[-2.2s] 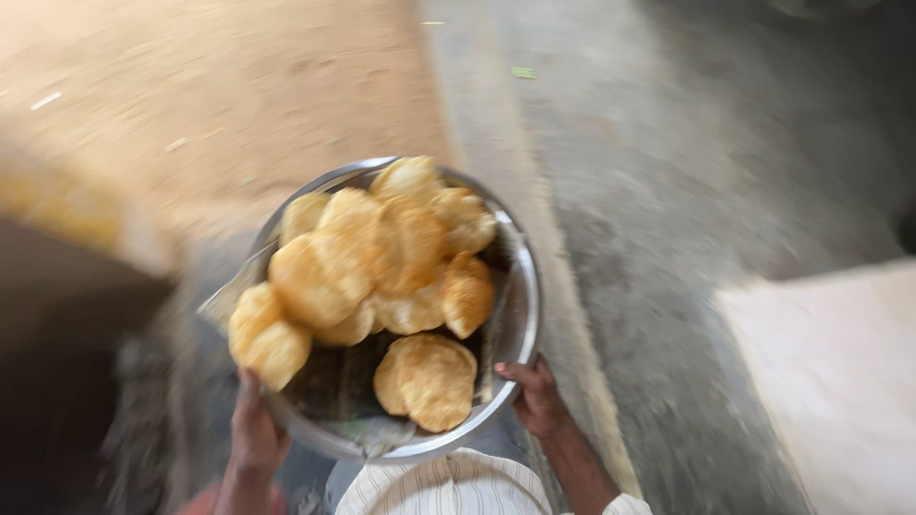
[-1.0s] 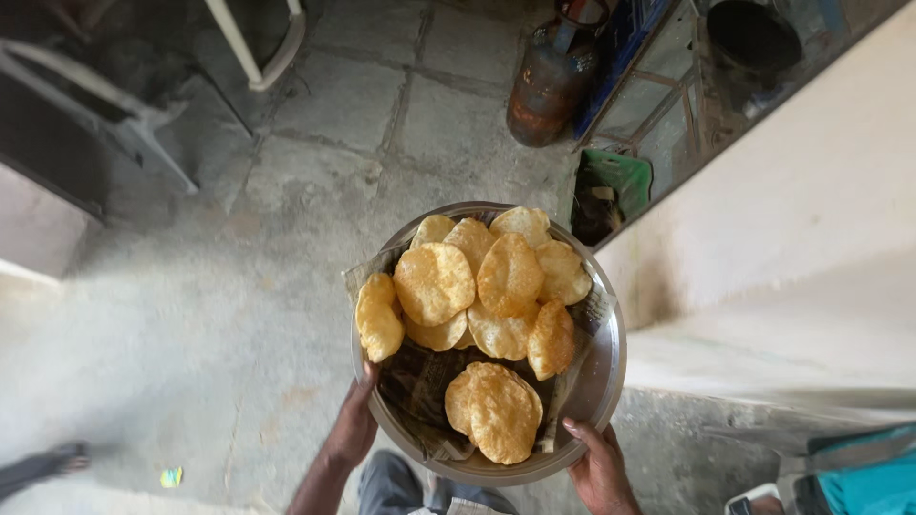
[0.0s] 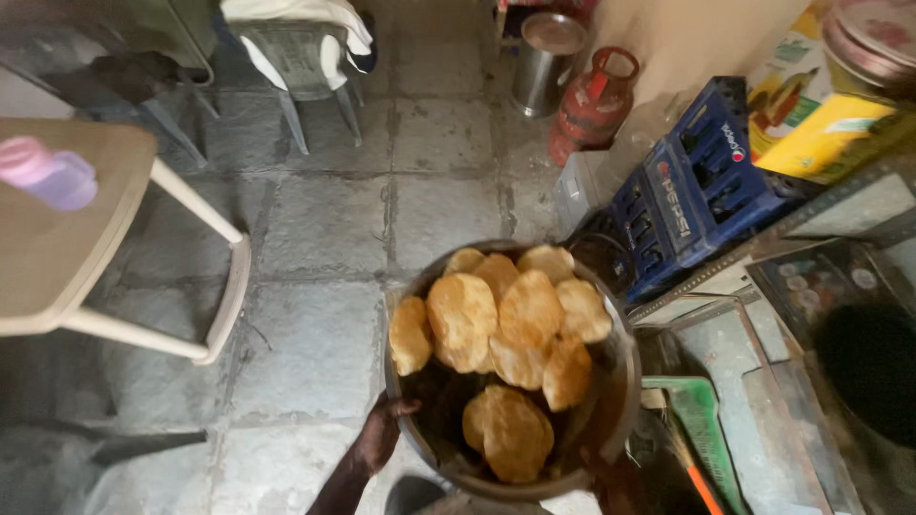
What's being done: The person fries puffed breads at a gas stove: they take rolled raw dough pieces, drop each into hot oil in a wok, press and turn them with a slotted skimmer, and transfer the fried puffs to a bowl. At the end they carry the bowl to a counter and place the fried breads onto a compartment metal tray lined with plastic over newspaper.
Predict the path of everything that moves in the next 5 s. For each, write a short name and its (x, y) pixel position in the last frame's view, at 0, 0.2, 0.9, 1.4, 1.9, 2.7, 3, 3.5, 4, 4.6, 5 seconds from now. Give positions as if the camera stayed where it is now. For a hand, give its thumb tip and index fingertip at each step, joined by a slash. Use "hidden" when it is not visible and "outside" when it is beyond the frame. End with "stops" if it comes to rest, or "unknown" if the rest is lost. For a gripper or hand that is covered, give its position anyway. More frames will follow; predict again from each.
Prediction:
round steel bowl of fried breads: (511, 369) (483, 250) (510, 53) (527, 2) (545, 16) (556, 28) (569, 27) stops
oval golden fried bread: (409, 335) (391, 224) (460, 16) outside outside outside outside stops
small browned fried bread: (567, 373) (533, 253) (540, 78) (544, 26) (547, 41) (554, 55) (561, 58) stops
left hand: (414, 405)/(420, 384) (401, 281)/(409, 269) (445, 59)/(450, 63) outside (517, 13)/(514, 27) (465, 2)/(465, 16) outside outside outside outside outside
right hand: (589, 444)/(593, 422) (556, 316)/(560, 308) (529, 106)/(532, 112) (531, 50)/(541, 54) (532, 39)/(546, 46) (537, 43)/(548, 52) (538, 41)/(547, 52) outside outside outside outside

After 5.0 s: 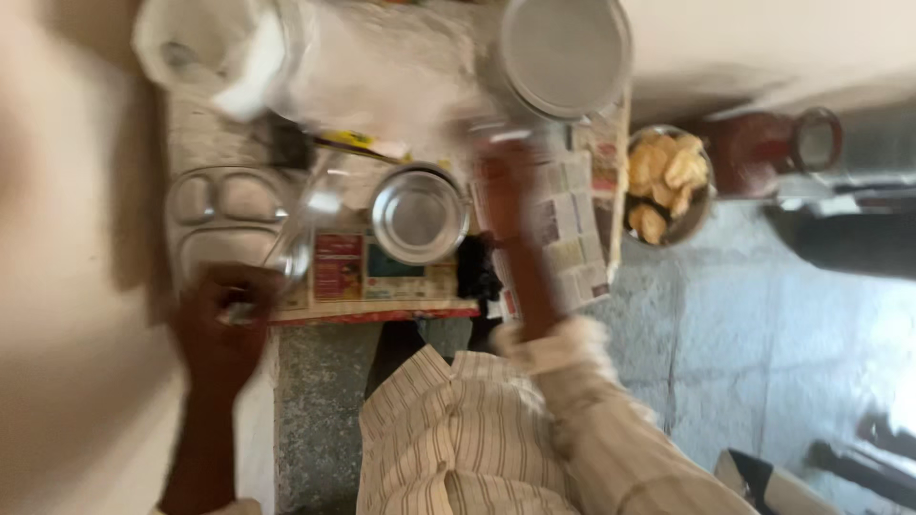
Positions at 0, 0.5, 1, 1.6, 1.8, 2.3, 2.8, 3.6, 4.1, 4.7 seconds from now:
steel compartment tray: (286, 236) (548, 240) (583, 248) (583, 248) (583, 248) (583, 248) (588, 240) (528, 265) (556, 266) (571, 253)
clear plastic sheet: (394, 86) (625, 139) (614, 228) (572, 203) (560, 215) (568, 237) (579, 242) (527, 254) (540, 256) (575, 242)
left hand: (289, 278)/(275, 274) (574, 292)/(573, 248) (573, 222)/(562, 206) (562, 214)/(539, 210) (525, 231)/(512, 231) (530, 260)/(519, 232) (551, 223)/(529, 220) (452, 260)/(457, 262) (490, 254)/(492, 257) (532, 261)/(522, 261)
right hand: (473, 146)/(482, 128) (724, 227)/(749, 206) (702, 211)/(714, 204) (609, 258)/(617, 259) (598, 262)/(608, 262) (599, 244)/(612, 237) (601, 229)/(598, 227) (525, 126)/(539, 86) (646, 212)/(682, 198) (656, 214)/(693, 198)

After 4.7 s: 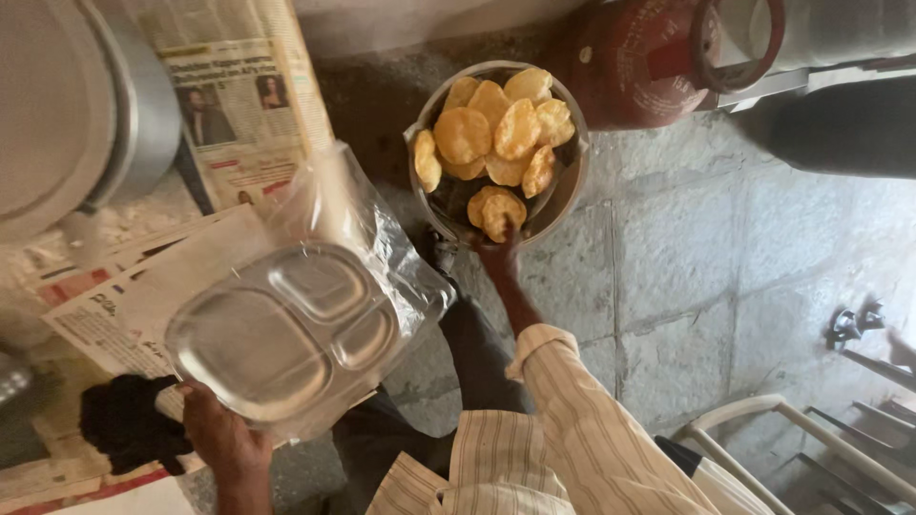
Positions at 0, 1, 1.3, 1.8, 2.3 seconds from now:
steel compartment tray: (283, 333) (312, 288) (334, 259) (346, 255) (365, 239)
clear plastic sheet: (322, 293) (336, 260) (341, 243) (367, 223) (384, 214)
oval golden fried bread: (426, 160) (428, 160) (472, 167) (328, 272) (353, 250)
small browned fried bread: (538, 170) (538, 170) (538, 169) (538, 166) (564, 177)
left hand: (181, 387)/(212, 360) (247, 341)/(251, 334) (259, 303)/(278, 287) (258, 307)/(281, 293) (283, 276)/(305, 277)
right hand: (453, 214)/(511, 174) (419, 168)/(434, 138) (484, 190)/(496, 157) (520, 148)/(535, 134) (542, 164)/(583, 130)

